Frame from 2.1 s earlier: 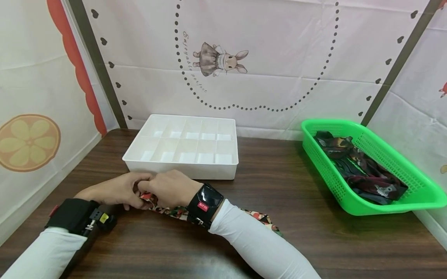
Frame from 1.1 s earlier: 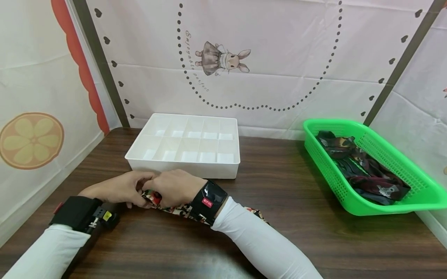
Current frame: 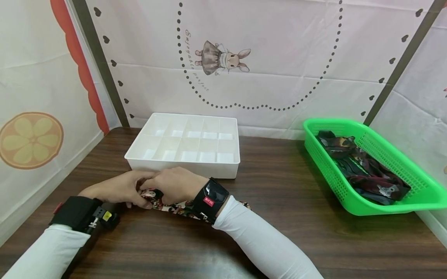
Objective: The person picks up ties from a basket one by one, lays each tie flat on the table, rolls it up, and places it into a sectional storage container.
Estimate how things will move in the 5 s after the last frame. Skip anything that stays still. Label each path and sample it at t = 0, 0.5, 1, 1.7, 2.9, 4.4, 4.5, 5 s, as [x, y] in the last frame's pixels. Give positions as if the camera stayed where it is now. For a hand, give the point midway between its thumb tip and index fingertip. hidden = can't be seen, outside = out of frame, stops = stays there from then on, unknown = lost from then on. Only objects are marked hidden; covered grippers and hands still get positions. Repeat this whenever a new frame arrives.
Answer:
multicolored floral tie: [173, 208] [172, 207] [173, 208] [172, 208] [170, 209] [165, 204] [164, 203] [163, 200]

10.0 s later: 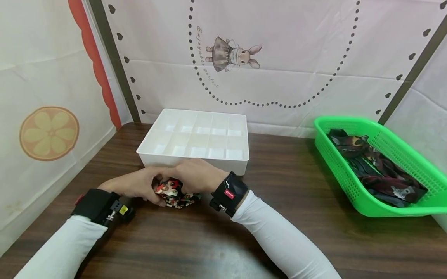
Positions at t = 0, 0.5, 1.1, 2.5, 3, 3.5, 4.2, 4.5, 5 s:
multicolored floral tie: [173, 193] [173, 193] [175, 191] [178, 194] [179, 196] [176, 173] [175, 131] [179, 127] [166, 126]
left hand: [162, 193] [166, 192] [167, 190] [170, 192] [171, 193] [163, 167] [168, 134] [168, 130] [157, 127]
right hand: [167, 184] [167, 185] [169, 184] [176, 189] [175, 189] [171, 171] [175, 132] [175, 131] [172, 135]

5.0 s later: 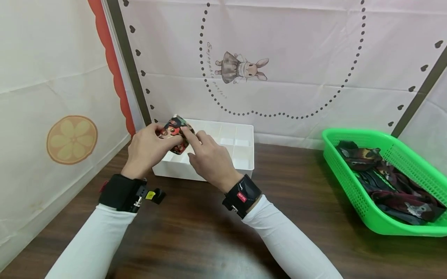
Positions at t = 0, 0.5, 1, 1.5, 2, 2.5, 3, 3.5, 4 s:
multicolored floral tie: [175, 133] [165, 140] [169, 142] [170, 143] [171, 146] [173, 146] [172, 146] [160, 144] [160, 144]
maroon patterned tie: [405, 197] [405, 197] [405, 197] [405, 197] [405, 197] [405, 197] [405, 197] [379, 184] [389, 172]
left hand: [167, 134] [154, 141] [155, 146] [156, 147] [156, 156] [158, 151] [158, 153] [176, 140] [189, 142]
right hand: [180, 142] [185, 162] [184, 164] [181, 165] [181, 165] [246, 122] [342, 148] [347, 160] [347, 102]

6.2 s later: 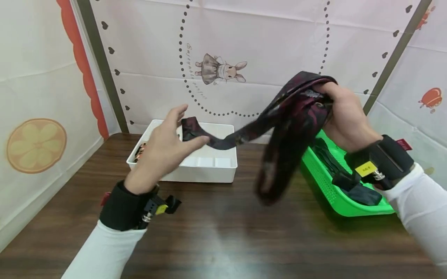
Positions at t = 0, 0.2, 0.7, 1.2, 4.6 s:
maroon patterned tie: hidden hidden [281, 123] [284, 151] [228, 214]
left hand: [191, 121] [223, 141] [257, 175] [206, 164] [112, 158]

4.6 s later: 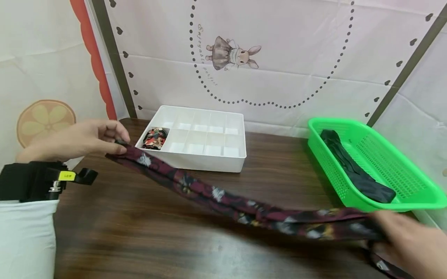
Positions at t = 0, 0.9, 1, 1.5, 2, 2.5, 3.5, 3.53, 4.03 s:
maroon patterned tie: [241, 209] [215, 210] [215, 209] [207, 205] [211, 207] [229, 209] [239, 208] stops
left hand: [119, 145] [103, 162] [100, 163] [103, 169] [107, 167] [103, 170] [116, 172] [115, 173] [103, 175]
right hand: [349, 224] [310, 219] [311, 216] [285, 225] [289, 240] [336, 245] [355, 237] [355, 237] [357, 234]

